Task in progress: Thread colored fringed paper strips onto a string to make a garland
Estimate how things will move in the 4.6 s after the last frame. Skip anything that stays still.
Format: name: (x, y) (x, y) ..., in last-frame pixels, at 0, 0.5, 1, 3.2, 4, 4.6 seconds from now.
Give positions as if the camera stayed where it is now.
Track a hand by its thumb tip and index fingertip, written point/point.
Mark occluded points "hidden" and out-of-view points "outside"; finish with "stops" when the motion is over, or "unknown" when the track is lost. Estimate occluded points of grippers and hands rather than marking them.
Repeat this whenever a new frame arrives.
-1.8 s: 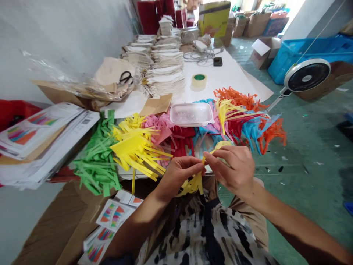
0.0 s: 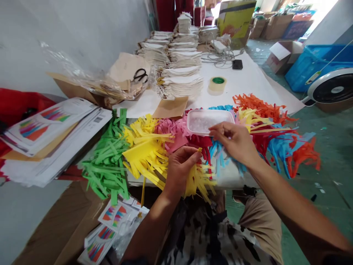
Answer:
yellow fringed paper tassel: (197, 179) (206, 187) (211, 189) hidden hidden hidden
left hand: (202, 152)/(199, 153) (215, 162)/(210, 162) (220, 166)/(215, 160) (99, 176)/(99, 170) (99, 203)/(93, 206) (57, 181)/(68, 180)
right hand: (211, 132)/(209, 132) (214, 158)/(213, 158) (218, 162)/(217, 163) unknown

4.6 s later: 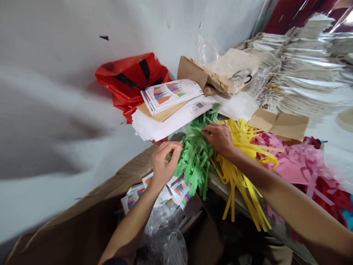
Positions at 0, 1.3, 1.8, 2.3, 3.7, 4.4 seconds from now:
light green fringed paper strip: (197, 140) hidden hidden hidden outside outside

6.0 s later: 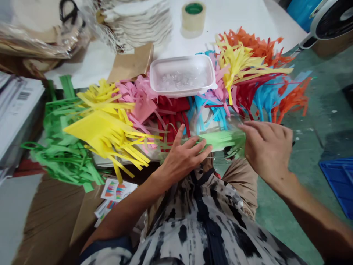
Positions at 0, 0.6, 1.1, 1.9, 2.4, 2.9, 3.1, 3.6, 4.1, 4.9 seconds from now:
light green fringed paper strip: (220, 140) (197, 146) (209, 142) (208, 141) (204, 141) (201, 141) (205, 140) (211, 140) (208, 139) (204, 138)
left hand: (201, 154)/(213, 148) (162, 159)/(172, 161) (205, 154)/(209, 144) (202, 151)/(204, 146) (191, 142)/(186, 146) (192, 140)/(188, 138) (189, 145)/(198, 141) (203, 150)/(211, 145) (198, 152)/(202, 145) (192, 140)/(187, 143)
right hand: (245, 137)/(237, 127) (224, 156)/(215, 153) (221, 150)/(214, 145) (220, 147)/(216, 144) (216, 135)/(222, 138) (215, 141)/(209, 141) (222, 145)/(211, 143) (222, 145)/(218, 145) (219, 142)/(218, 143) (218, 135)/(219, 136)

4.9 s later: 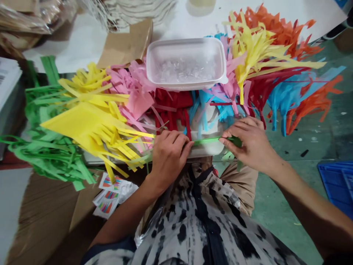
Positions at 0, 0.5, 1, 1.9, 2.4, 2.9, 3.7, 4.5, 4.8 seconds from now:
light green fringed paper strip: (207, 141) (205, 141) (204, 142) (210, 141) (207, 139) (204, 140) (203, 159) (196, 214) (210, 212)
left hand: (193, 143)/(187, 145) (192, 142)/(186, 145) (195, 147)/(203, 139) (206, 142)/(204, 143) (199, 141)/(194, 140) (189, 139)/(188, 139) (197, 169)/(203, 164) (224, 205)/(218, 198) (226, 186)/(224, 182)
right hand: (223, 139)/(224, 139) (221, 138)/(223, 138) (221, 145)/(210, 145) (218, 144)/(217, 141) (218, 138)/(220, 138) (220, 136)/(223, 135) (212, 165)/(201, 162) (231, 177)/(216, 181) (226, 176)/(215, 171)

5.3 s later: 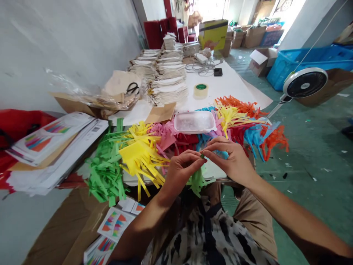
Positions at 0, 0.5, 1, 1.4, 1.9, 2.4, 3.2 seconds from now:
light green fringed paper strip: (197, 177) (185, 167) (184, 170) (189, 172) (194, 179) (198, 179) (202, 167)
left hand: (206, 160)/(206, 163) (188, 148)/(186, 144) (189, 147)/(188, 148) (195, 151)/(194, 153) (204, 157)/(201, 157) (208, 158)/(199, 156) (213, 161)/(205, 155)
right hand: (204, 153)/(202, 156) (199, 124)/(200, 124) (199, 124)/(199, 123) (197, 145)/(198, 146) (201, 150)/(203, 154) (206, 155)/(205, 156) (214, 153)/(213, 155)

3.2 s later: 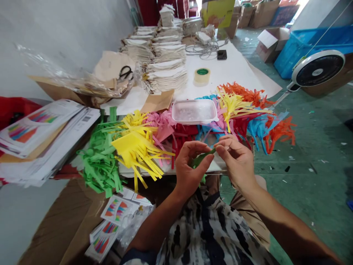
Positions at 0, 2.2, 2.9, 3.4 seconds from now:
light green fringed paper strip: hidden hidden (102, 155) (96, 150)
left hand: (213, 155)/(205, 148) (86, 163)/(90, 157) (83, 163)/(80, 158) (74, 157)/(78, 151)

